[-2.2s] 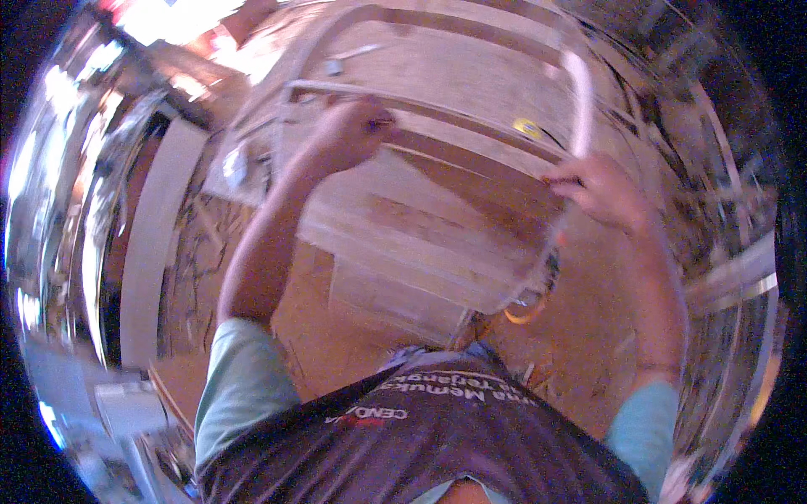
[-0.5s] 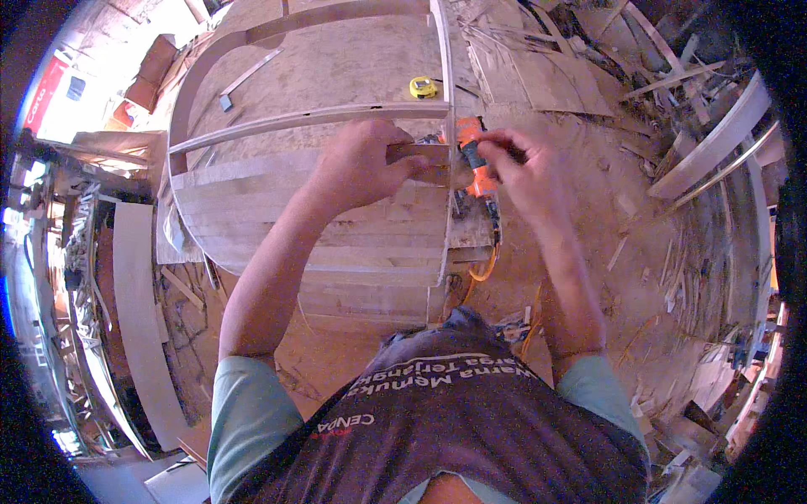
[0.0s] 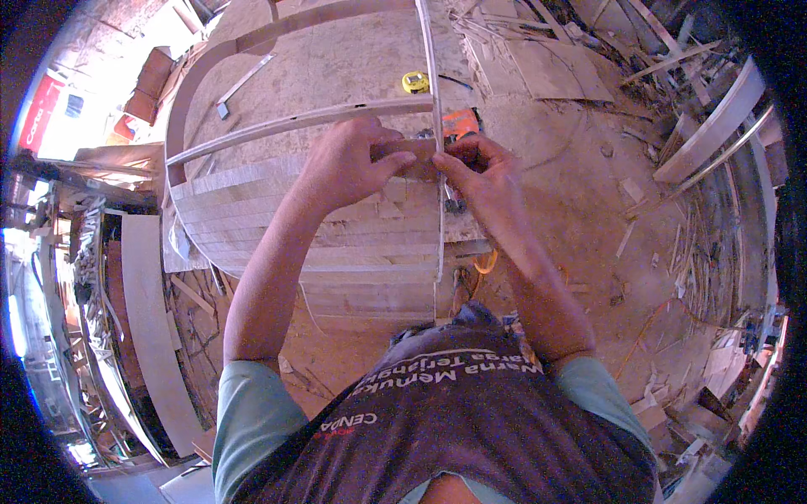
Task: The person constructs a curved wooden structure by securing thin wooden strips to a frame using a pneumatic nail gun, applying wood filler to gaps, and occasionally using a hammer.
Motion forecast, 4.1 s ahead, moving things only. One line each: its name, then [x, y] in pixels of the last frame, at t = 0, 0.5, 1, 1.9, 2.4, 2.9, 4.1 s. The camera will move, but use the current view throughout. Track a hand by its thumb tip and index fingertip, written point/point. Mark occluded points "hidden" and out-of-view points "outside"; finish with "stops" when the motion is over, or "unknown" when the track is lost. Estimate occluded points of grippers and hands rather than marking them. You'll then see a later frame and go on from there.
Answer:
orange pneumatic nail gun: [462, 136] [462, 136] [462, 136] [465, 145] [524, 175] [514, 176] [513, 184]
right hand: [440, 158]/[446, 158] [438, 143]/[450, 140] [442, 152]/[450, 145] [461, 153]/[471, 146] [521, 177]/[518, 177] [514, 178]/[497, 188] [511, 183]/[499, 194]

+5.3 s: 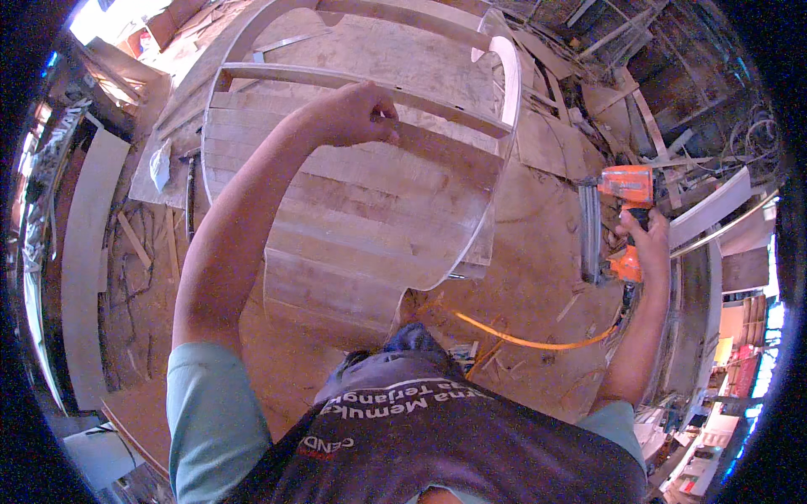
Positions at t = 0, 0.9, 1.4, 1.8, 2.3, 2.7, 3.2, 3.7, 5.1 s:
orange pneumatic nail gun: [622, 212] [545, 116] [541, 121] [542, 119] [585, 151] [539, 203] [536, 206] [593, 156] [485, 86]
thin wooden strip: [359, 132] [359, 127] [360, 131] [360, 129] [368, 129] [380, 128] [376, 136] [368, 131] [355, 130]
left hand: [390, 139]/[388, 129] [386, 145]/[390, 128] [385, 143]/[386, 125] [385, 143]/[384, 126] [399, 136]/[394, 107] [475, 173]/[472, 140] [473, 185]/[469, 155] [345, 128]/[344, 101] [330, 135]/[333, 117]
right hand: [625, 213]/[632, 208] [535, 128]/[543, 82] [538, 133]/[545, 99] [537, 131]/[543, 102] [581, 153]/[594, 149] [531, 201]/[541, 197] [527, 202]/[531, 198] [584, 167]/[589, 150] [485, 95]/[490, 65]

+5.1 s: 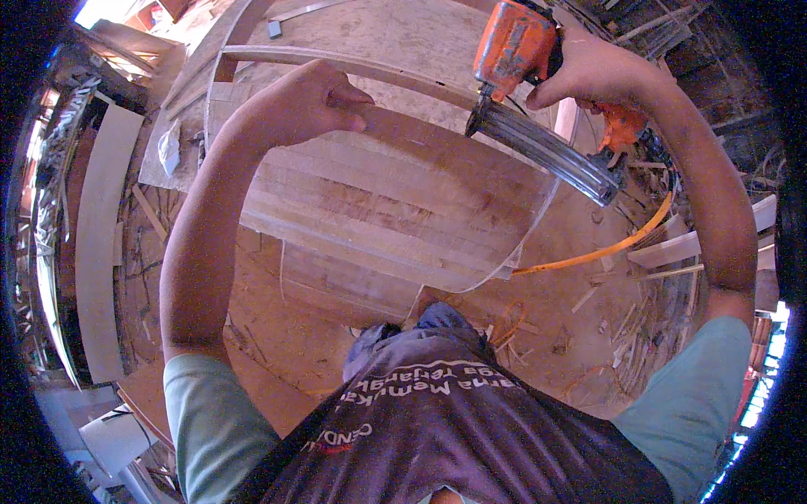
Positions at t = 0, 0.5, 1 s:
orange pneumatic nail gun: [542, 88] [547, 84] [482, 50]
left hand: [355, 132]/[358, 108] [356, 127]/[362, 101] [314, 115]/[324, 93]
right hand: [542, 102]/[549, 63] [544, 111]/[547, 42] [471, 70]/[484, 49]

